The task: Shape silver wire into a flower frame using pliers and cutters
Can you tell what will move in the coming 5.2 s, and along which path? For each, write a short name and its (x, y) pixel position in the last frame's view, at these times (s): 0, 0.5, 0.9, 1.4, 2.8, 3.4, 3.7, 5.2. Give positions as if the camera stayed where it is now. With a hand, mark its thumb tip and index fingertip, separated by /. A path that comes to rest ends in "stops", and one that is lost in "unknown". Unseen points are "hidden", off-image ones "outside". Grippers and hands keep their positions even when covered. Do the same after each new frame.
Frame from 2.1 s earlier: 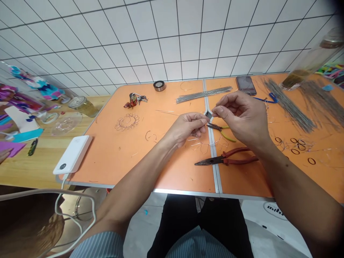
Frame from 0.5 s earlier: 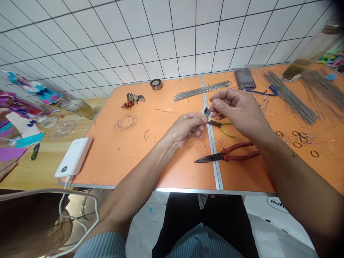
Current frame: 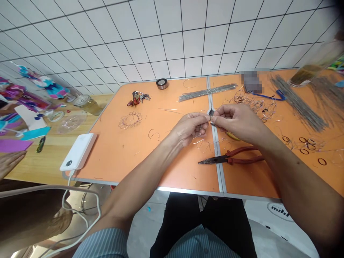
looped silver wire flower frame: (203, 136) (204, 136) (205, 136) (205, 137) (202, 133) (197, 129) (198, 127) (201, 128)
yellow-handled pliers: (229, 133) (229, 133) (229, 133) (229, 133) (229, 133) (229, 133) (225, 128) (209, 110)
left hand: (213, 117)/(207, 121) (215, 122)/(211, 125) (215, 120)/(211, 122) (224, 120)/(212, 124) (210, 111)/(204, 116) (205, 106)/(201, 114) (205, 100)/(198, 110) (203, 99)/(200, 109)
right hand: (208, 121)/(215, 123) (211, 116)/(215, 118) (212, 116)/(214, 118) (209, 117)/(214, 119) (208, 119)/(210, 124) (223, 120)/(225, 121) (227, 131)/(232, 131) (234, 106)/(241, 120)

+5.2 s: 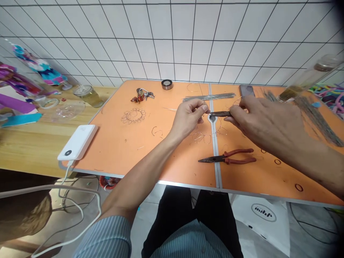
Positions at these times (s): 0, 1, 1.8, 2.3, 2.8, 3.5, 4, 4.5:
looped silver wire flower frame: (205, 129) (211, 128) (210, 127) (207, 124) (208, 119) (211, 126) (210, 127) (206, 128)
yellow-handled pliers: (229, 114) (231, 113) (230, 115) (237, 113) (235, 109) (222, 90) (228, 84) (238, 87)
left hand: (211, 104)/(207, 113) (214, 105)/(209, 114) (208, 107)/(205, 115) (211, 104)/(203, 113) (214, 100)/(204, 111) (221, 109)/(210, 117) (220, 106)/(207, 117) (217, 101)/(206, 112)
right hand: (236, 113)/(240, 125) (219, 116)/(218, 119) (219, 118)/(219, 121) (230, 114)/(229, 117) (225, 111)/(223, 115) (207, 99)/(217, 105) (203, 91)/(211, 99) (215, 95)/(219, 105)

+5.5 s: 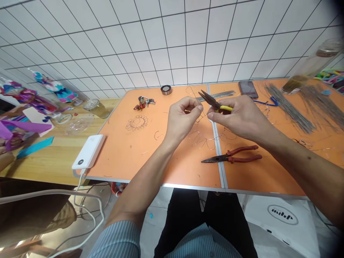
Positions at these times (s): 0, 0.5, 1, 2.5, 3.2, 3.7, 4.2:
looped silver wire flower frame: (201, 128) (201, 128) (200, 128) (198, 124) (196, 121) stops
yellow-handled pliers: (218, 107) (217, 108) (217, 108) (220, 133) (200, 130) (200, 128) (211, 138)
left hand: (205, 107)/(200, 110) (205, 106)/(199, 107) (203, 107)/(198, 106) (198, 102)/(193, 103) (196, 101)/(191, 104) (197, 100)/(192, 104) (194, 97)/(187, 103)
right hand: (211, 115)/(217, 120) (209, 117)/(213, 120) (207, 114)/(209, 118) (212, 130)/(211, 142) (197, 124)/(193, 141) (198, 124)/(192, 139) (211, 136)/(201, 147)

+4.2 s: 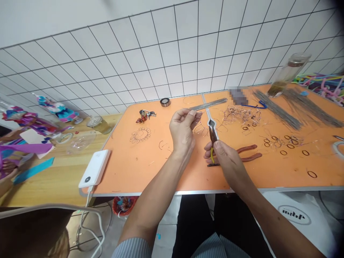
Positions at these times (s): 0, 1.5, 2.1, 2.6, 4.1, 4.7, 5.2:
looped silver wire flower frame: (200, 126) (206, 151) (206, 152) (208, 155) (206, 152) (207, 148) (210, 153)
yellow-handled pliers: (214, 141) (225, 140) (225, 140) (223, 140) (229, 157) (229, 150) (235, 150)
left hand: (196, 108)/(189, 113) (204, 140)/(197, 145) (205, 141)/(197, 148) (200, 148)/(195, 148) (202, 150)/(201, 154) (197, 151)/(202, 156) (201, 152)/(204, 158)
right hand: (214, 139)/(206, 151) (208, 143)/(215, 142) (208, 144)/(215, 143) (211, 146)/(215, 146) (220, 158)/(223, 158) (226, 154)/(241, 162) (225, 152)/(220, 150)

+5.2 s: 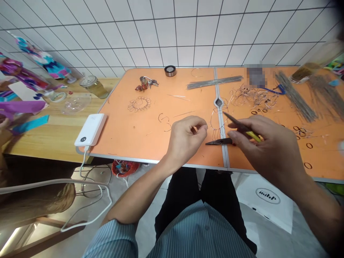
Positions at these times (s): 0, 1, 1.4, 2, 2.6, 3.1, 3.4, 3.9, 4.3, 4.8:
looped silver wire flower frame: (214, 129) (210, 136) (208, 138) (208, 139) (207, 133) (212, 140) (213, 144) (215, 136) (214, 143) (207, 146)
yellow-handled pliers: (245, 129) (223, 128) (222, 127) (218, 129) (225, 140) (224, 125) (224, 126) (241, 119) (239, 122) (222, 119)
left hand: (205, 127)/(207, 134) (211, 135)/(208, 136) (204, 137)/(205, 135) (211, 134)/(207, 138) (205, 129)/(203, 132) (206, 135)/(204, 139) (210, 138)/(207, 140) (217, 132)/(211, 124) (228, 129)/(218, 131) (218, 131)/(209, 135)
right hand: (231, 130)/(227, 127) (214, 130)/(211, 131) (213, 130)/(211, 131) (210, 132)/(210, 136) (218, 141)/(215, 143) (221, 129)/(215, 128) (222, 132)/(219, 132) (224, 128)/(229, 125) (218, 131)/(226, 127) (208, 123)/(208, 121)

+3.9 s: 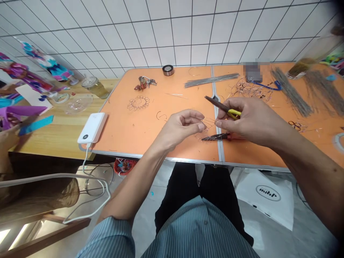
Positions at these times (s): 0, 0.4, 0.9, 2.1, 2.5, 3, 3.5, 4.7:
looped silver wire flower frame: (208, 130) (207, 136) (201, 140) (182, 129) (182, 128) (181, 127) stops
yellow-handled pliers: (227, 110) (224, 112) (210, 108) (260, 130) stops
left hand: (209, 125)/(204, 119) (219, 123)/(211, 126) (211, 125)/(203, 129) (179, 114)/(175, 115) (178, 115)/(177, 115) (180, 114)/(178, 115) (175, 113)/(172, 114) (178, 117)/(173, 118)
right hand: (217, 123)/(221, 119) (211, 126)/(218, 121) (201, 118)/(201, 117) (219, 132)/(215, 134) (215, 132)/(218, 137) (215, 132)/(217, 138) (214, 130)/(217, 135) (237, 118)/(239, 112)

